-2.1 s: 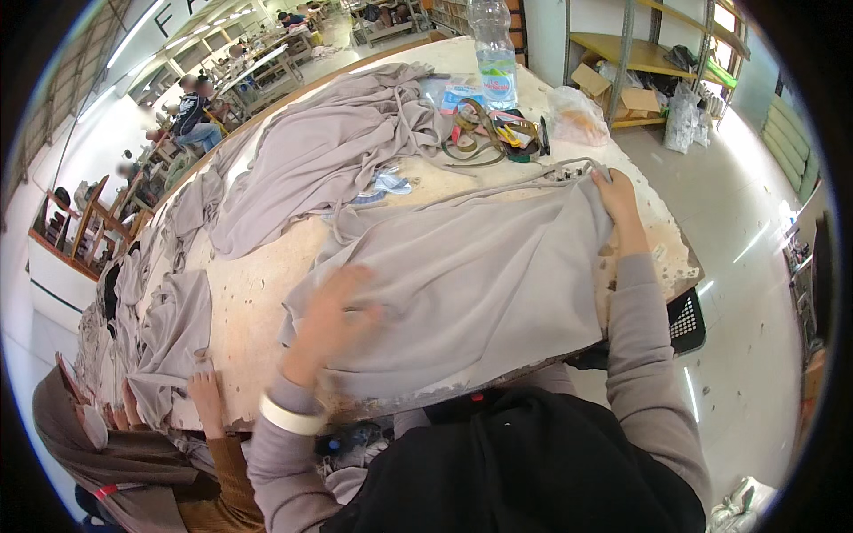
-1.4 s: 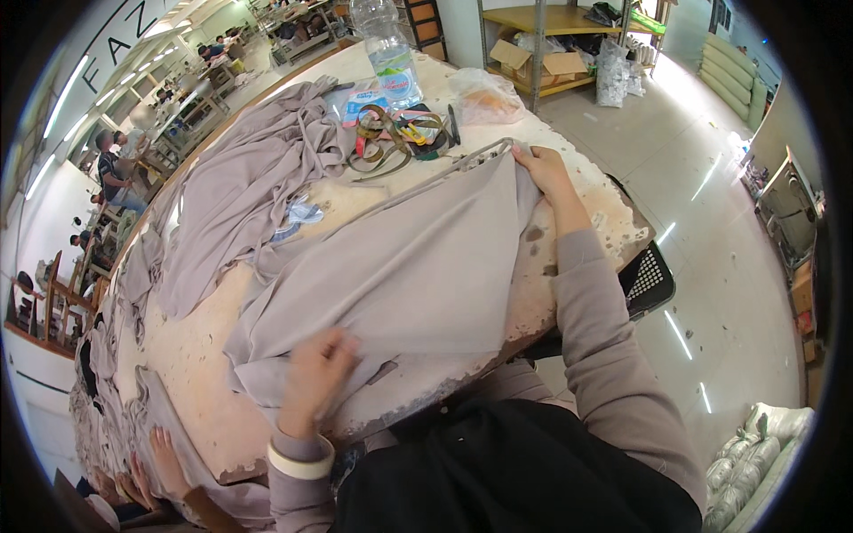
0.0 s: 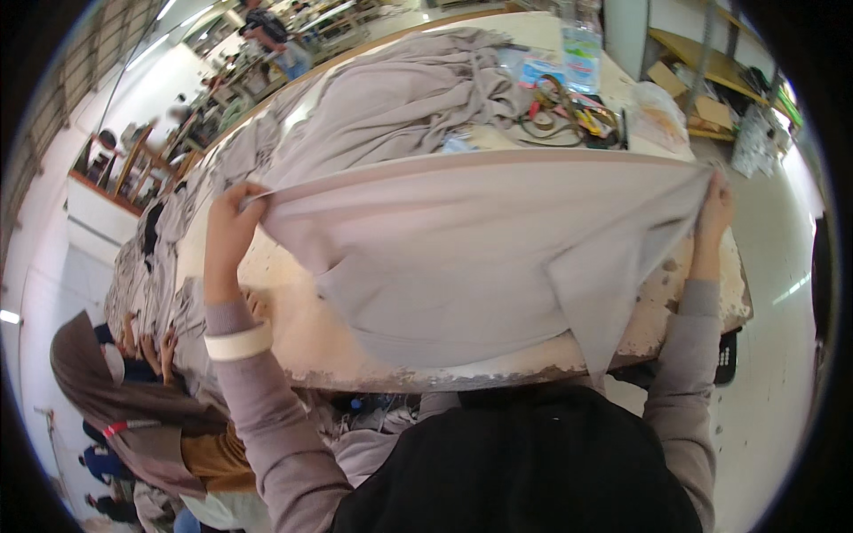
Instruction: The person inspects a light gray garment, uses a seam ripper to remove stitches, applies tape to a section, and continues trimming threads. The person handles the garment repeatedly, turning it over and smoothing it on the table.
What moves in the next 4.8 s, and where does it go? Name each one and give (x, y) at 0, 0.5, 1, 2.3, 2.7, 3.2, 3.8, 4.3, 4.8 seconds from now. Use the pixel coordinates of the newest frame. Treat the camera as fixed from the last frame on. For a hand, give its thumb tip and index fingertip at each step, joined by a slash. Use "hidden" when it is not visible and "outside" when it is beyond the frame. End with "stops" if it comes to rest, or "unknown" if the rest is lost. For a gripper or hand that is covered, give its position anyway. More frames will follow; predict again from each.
light gray garment: (480, 247) (493, 268) (508, 271) (489, 268) (486, 270) (490, 270) (494, 271) (505, 260) (494, 244)
left hand: (259, 201)/(263, 200) (476, 284)/(473, 285) (432, 303)/(423, 302) (397, 279)/(406, 289) (408, 283)/(422, 287) (423, 281)/(432, 287) (476, 323)/(479, 326) (399, 208)/(407, 212) (492, 252)/(498, 267)
right hand: (709, 171)/(710, 176) (531, 247)/(522, 218) (671, 144)/(666, 149) (524, 322)/(532, 316) (539, 324)/(548, 325) (539, 324)/(545, 323) (494, 314)/(492, 309) (518, 273)/(523, 248) (501, 260)/(495, 251)

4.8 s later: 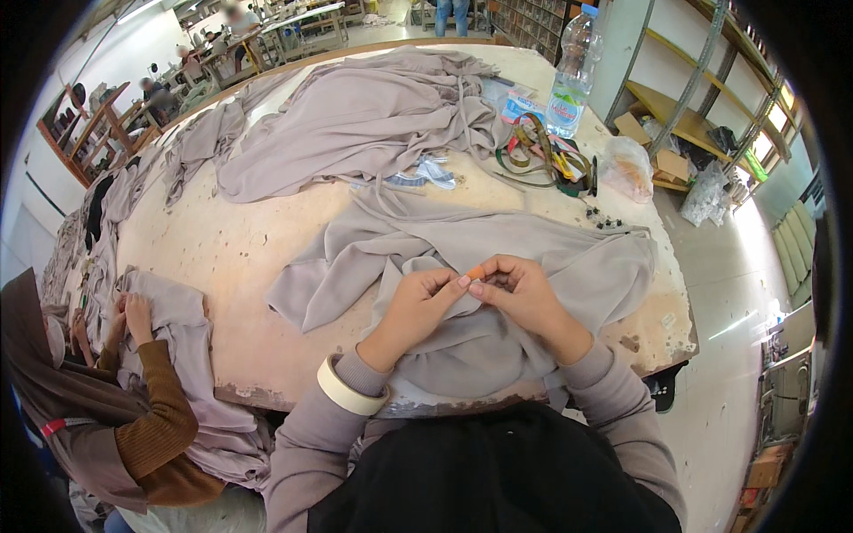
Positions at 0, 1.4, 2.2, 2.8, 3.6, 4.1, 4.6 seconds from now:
light gray garment: (467, 273) (466, 277) (466, 277) (467, 275) (480, 281) (461, 284) (463, 290)
yellow-handled thread snips: (565, 167) (565, 167) (565, 167) (565, 167) (565, 167) (571, 160) (518, 225)
left hand: (464, 280)/(466, 296) (465, 288)/(470, 306) (467, 313)/(459, 320) (466, 297)/(467, 295) (423, 267)/(427, 264) (433, 265)/(436, 263) (452, 271)/(456, 272)
right hand: (474, 290)/(466, 280) (487, 294)/(483, 245) (490, 299)/(495, 266) (485, 298)/(485, 254) (596, 174)/(597, 171) (570, 165)/(581, 157) (499, 234)/(489, 237)

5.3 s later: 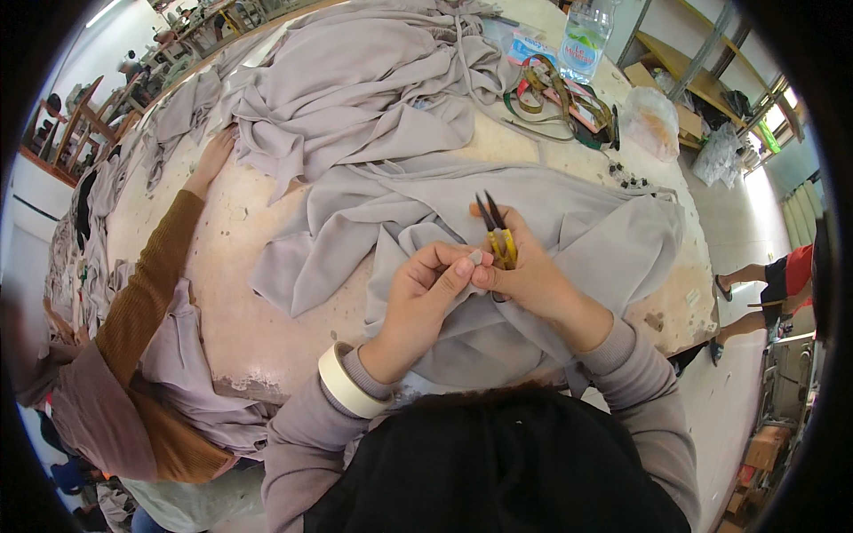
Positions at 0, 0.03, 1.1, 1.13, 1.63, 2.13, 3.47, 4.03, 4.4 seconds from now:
yellow-handled thread snips: (498, 236) (504, 232) (515, 270) stops
right hand: (469, 268)/(475, 218) (476, 261)/(480, 214) (493, 276)/(511, 270) (493, 276)/(511, 270) (494, 275)/(512, 269) (487, 272)/(504, 268) stops

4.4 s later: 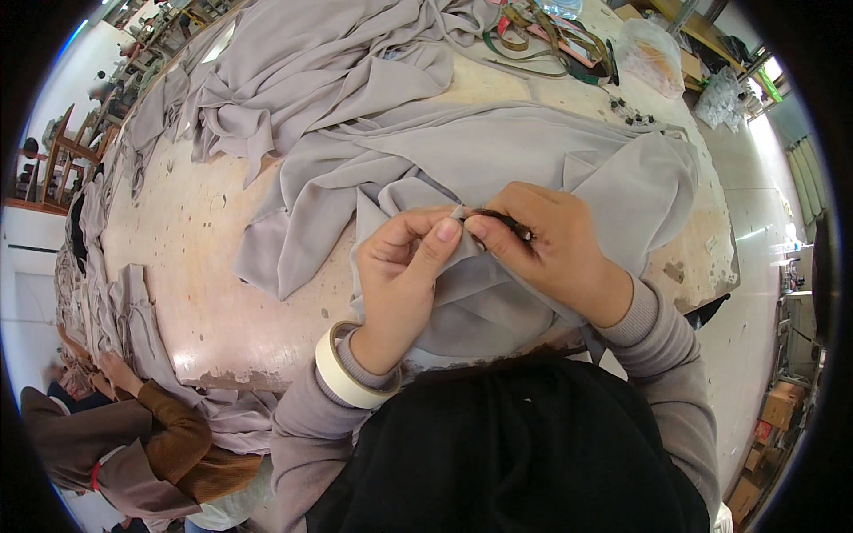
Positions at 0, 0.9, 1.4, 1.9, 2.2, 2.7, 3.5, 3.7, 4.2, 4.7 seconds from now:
yellow-handled thread snips: (509, 223) (516, 223) (517, 224) (519, 225) (519, 225) (522, 226) (522, 222) (521, 225) (561, 199) (536, 230)
left hand: (447, 229)/(457, 218) (447, 225)/(463, 210) (448, 227)/(464, 212) (449, 230)/(466, 214) (452, 230)/(467, 216) (453, 230)/(468, 220) (441, 220)/(463, 220) (444, 221)/(464, 219) (447, 223)/(467, 224) (462, 229)/(475, 234)
right hand: (471, 228)/(491, 221) (484, 228)/(507, 222) (485, 229)/(508, 222) (486, 228)/(511, 223) (488, 229)/(512, 223) (495, 228)/(511, 222) (490, 231)/(511, 230) (487, 234)/(511, 231) (523, 180)/(531, 182) (498, 245)/(491, 210)

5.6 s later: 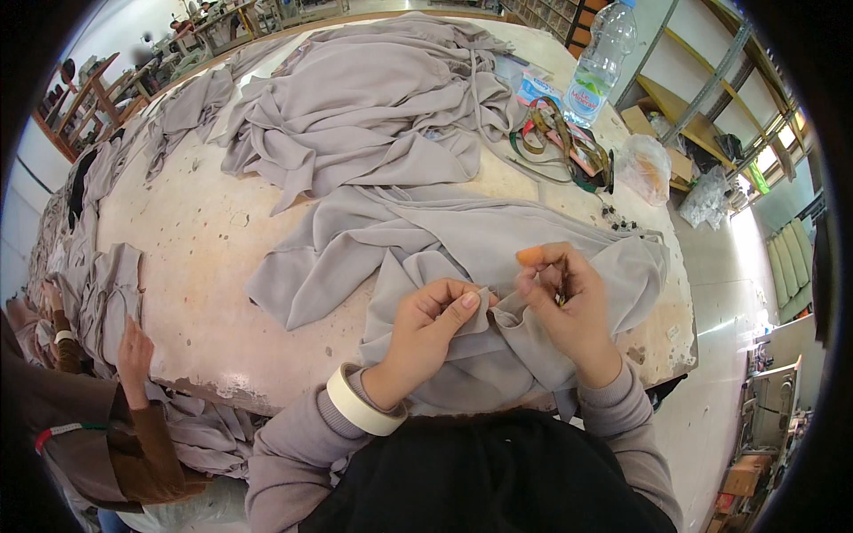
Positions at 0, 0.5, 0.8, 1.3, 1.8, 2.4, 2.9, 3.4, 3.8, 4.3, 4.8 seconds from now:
yellow-handled thread snips: (557, 285) (567, 242) (564, 267) (526, 306) (527, 306) (528, 306) (527, 307) (525, 307) (524, 306) (525, 305) (539, 296)
right hand: (518, 287)/(526, 258) (553, 239)/(554, 209) (552, 249)/(545, 251) (501, 313)/(521, 309) (499, 311)/(522, 308) (501, 309)/(521, 306) (501, 311)/(522, 308) (500, 310)/(524, 311) (494, 313)/(509, 319) (494, 310)/(513, 307) (506, 306)/(513, 301)

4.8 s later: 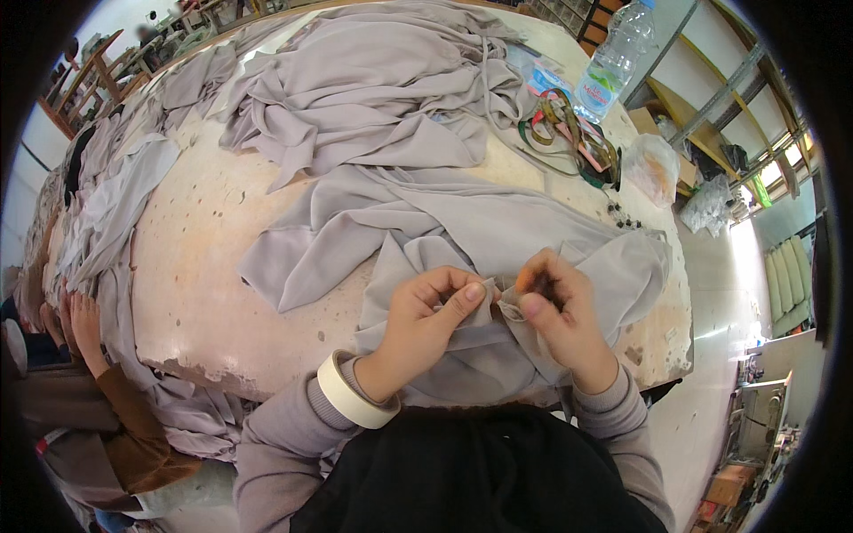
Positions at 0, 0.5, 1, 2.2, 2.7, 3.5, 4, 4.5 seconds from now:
yellow-handled thread snips: (545, 289) (573, 282) (530, 287) (543, 286) (531, 288) (526, 293) (550, 281) (535, 292)
left hand: (479, 285)/(487, 296) (490, 299)/(484, 304) (476, 292)/(476, 299) (485, 292)/(487, 303) (466, 276)/(479, 291) (472, 283)/(485, 297) stops
right hand: (510, 298)/(517, 293) (557, 257)/(548, 265) (492, 293)/(496, 269) (525, 272)/(507, 270) (510, 298)/(533, 280) (505, 302)/(529, 291) (514, 256)/(517, 234) (496, 298)/(500, 286)

